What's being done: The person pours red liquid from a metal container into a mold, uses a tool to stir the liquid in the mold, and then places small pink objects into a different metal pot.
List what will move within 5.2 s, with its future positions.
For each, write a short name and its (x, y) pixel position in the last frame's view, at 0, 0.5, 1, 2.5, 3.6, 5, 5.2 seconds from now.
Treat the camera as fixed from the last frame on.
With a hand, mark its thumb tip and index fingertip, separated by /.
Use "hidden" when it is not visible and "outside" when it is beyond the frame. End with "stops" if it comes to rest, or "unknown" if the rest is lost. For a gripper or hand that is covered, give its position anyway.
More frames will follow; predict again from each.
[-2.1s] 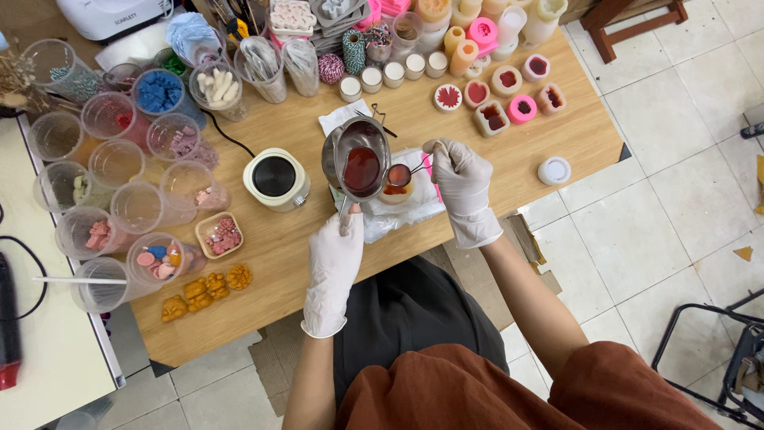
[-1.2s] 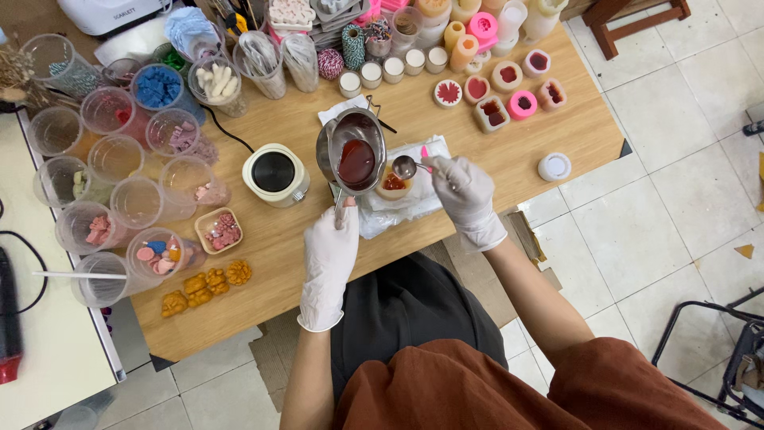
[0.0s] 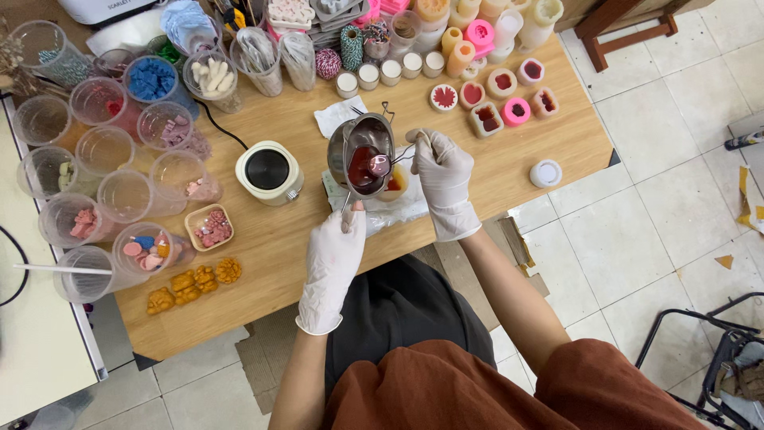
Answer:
small metal ladle spoon: (381, 165) (395, 175) (398, 171) (391, 175) (380, 147) (396, 176) (398, 171)
right hand: (420, 139)/(413, 136) (426, 154)/(420, 150) (414, 192)/(407, 184) (428, 149)/(420, 148) (409, 144)/(407, 135) (427, 157)/(421, 153) (419, 167)/(423, 158)

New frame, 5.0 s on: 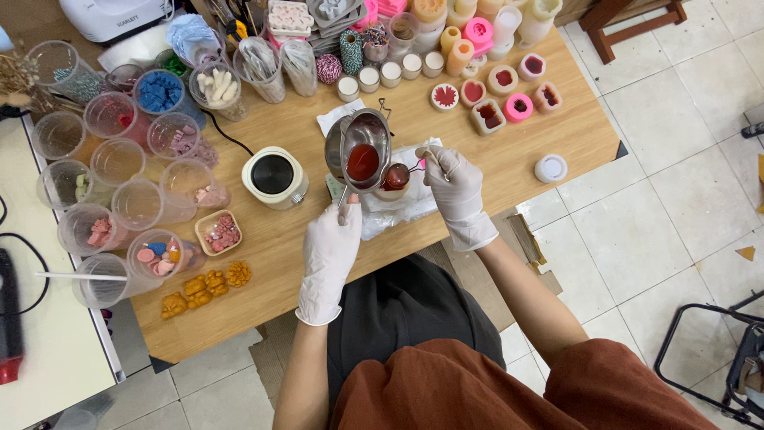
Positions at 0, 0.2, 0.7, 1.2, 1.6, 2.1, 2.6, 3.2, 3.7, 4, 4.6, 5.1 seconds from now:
small metal ladle spoon: (399, 174) (400, 169) (397, 158) (375, 161) (380, 167) (396, 176) (401, 170) (378, 147) (371, 165) (374, 166) (398, 175) (400, 166)
right hand: (429, 155)/(423, 151) (421, 165)/(424, 156) (428, 152)/(425, 143) (403, 141)/(401, 134) (416, 137)/(409, 137) (432, 148)/(425, 147) (419, 175)/(417, 168) (409, 139)/(409, 129) (403, 134)/(395, 136) (410, 134)/(402, 136) (434, 150)/(425, 149) (420, 180)/(417, 171)

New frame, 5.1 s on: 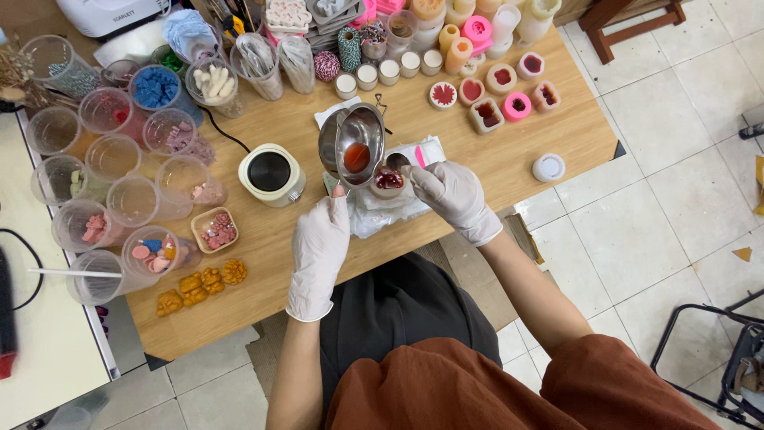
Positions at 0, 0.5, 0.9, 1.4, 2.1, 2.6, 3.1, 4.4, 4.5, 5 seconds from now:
steel melting pot with wire handle: (352, 145) (355, 144) (355, 145) (360, 147) (353, 143) (350, 142) (350, 143) (269, 157) stops
small metal ladle spoon: (398, 164) (386, 143) (369, 136) (364, 160) (394, 169) (401, 162) (399, 159) (285, 156) (287, 151) (285, 148)
pink plastic sculpting tool: (420, 156) (420, 156) (420, 156) (420, 156) (420, 156) (420, 156) (420, 156) (420, 156) (412, 156) (395, 139)
left hand: (342, 191)/(341, 215) (342, 191)/(344, 215) (341, 192)/(345, 215) (345, 191)/(346, 216) (340, 188)/(341, 212) (337, 186)/(338, 212) (334, 186)/(342, 212) (255, 199)/(296, 208) (262, 194)/(300, 203) (259, 229)/(267, 231)
right hand: (418, 178)/(414, 169) (427, 122)/(421, 117) (390, 134)/(385, 122) (397, 128)/(389, 130) (432, 136)/(423, 138) (419, 159)/(421, 151) (422, 151)/(422, 143) (439, 171)/(446, 157) (439, 170)/(444, 157) (444, 136)/(433, 123)

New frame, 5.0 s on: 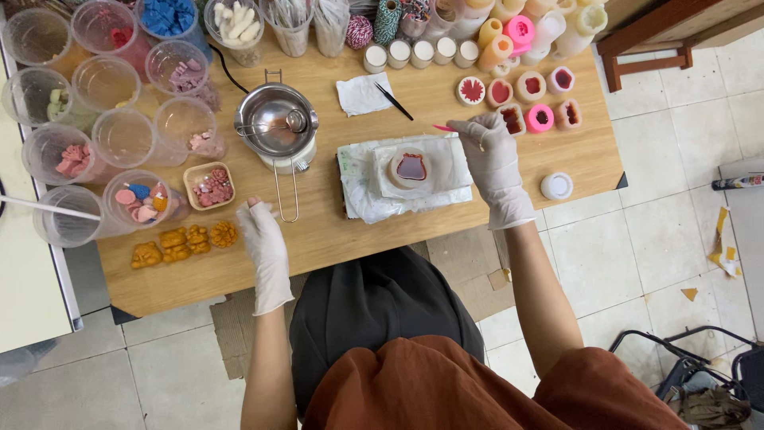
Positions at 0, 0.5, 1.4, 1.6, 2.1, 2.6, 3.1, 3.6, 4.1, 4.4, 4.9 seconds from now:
pink plastic sculpting tool: (446, 128) (415, 151) (430, 156) (417, 147) (302, 120) (298, 112) (295, 132) (272, 138) (291, 150) (277, 119) (386, 55)
left hand: (252, 200)/(259, 202) (285, 228)/(282, 221) (294, 229)/(292, 221) (297, 228)/(287, 220) (298, 243)/(275, 231) (293, 241)/(268, 230) (303, 241)/(279, 228) (291, 240)/(265, 235) (293, 230)/(268, 222) (308, 227)/(281, 217) (314, 210)/(323, 210)
right hand: (463, 136)/(455, 122) (421, 153)/(416, 150) (443, 158)/(436, 150) (429, 149)/(423, 136) (320, 110)/(312, 111) (324, 105)/(321, 103) (326, 119)/(321, 122) (296, 123)/(309, 119) (311, 134)/(311, 129) (302, 104)/(297, 94) (371, 67)/(372, 63)

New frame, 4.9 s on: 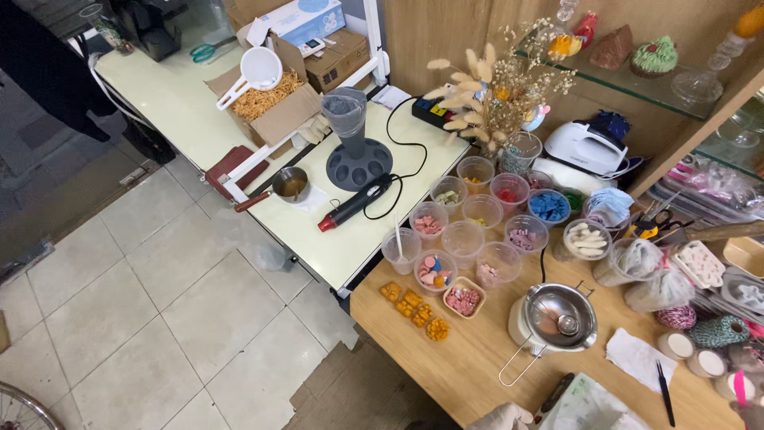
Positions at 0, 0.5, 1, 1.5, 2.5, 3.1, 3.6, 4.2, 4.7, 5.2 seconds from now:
pink plastic sculpting tool: (740, 388) outside (659, 425) stops
left hand: (527, 413)/(532, 420) outside outside outside outside outside outside outside outside outside/(550, 419)
right hand: (700, 375)/(704, 373) outside outside outside outside outside outside outside outside outside

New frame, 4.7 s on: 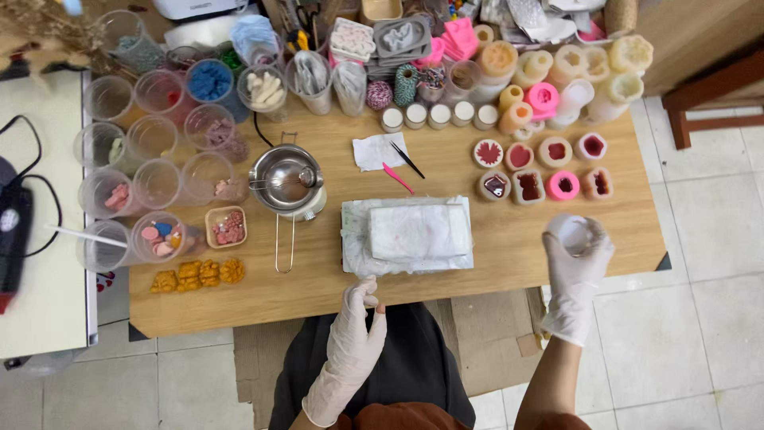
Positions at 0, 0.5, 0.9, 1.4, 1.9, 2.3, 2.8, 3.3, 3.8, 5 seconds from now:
pink plastic sculpting tool: (398, 178) (398, 178) (398, 178) (398, 178) (381, 146) (331, 153) (330, 165) (331, 169) stops
round white silicone mold: (572, 234) (394, 232) (405, 215) stops
left hand: (380, 309)/(370, 280) (315, 300)/(297, 274) (263, 275)/(244, 253) (308, 246)/(305, 238) (307, 229)/(321, 230) (299, 222)/(320, 221) (301, 224)/(321, 224) (304, 226)/(323, 226) stops
right hand: (546, 234)/(585, 221) (390, 247)/(389, 203) (401, 172)/(407, 166) (404, 165)/(414, 160) (390, 145)/(393, 149) (343, 152)/(343, 149) (346, 168)/(345, 164) (348, 172)/(346, 167) (346, 174)/(347, 172) (341, 177)/(346, 177)

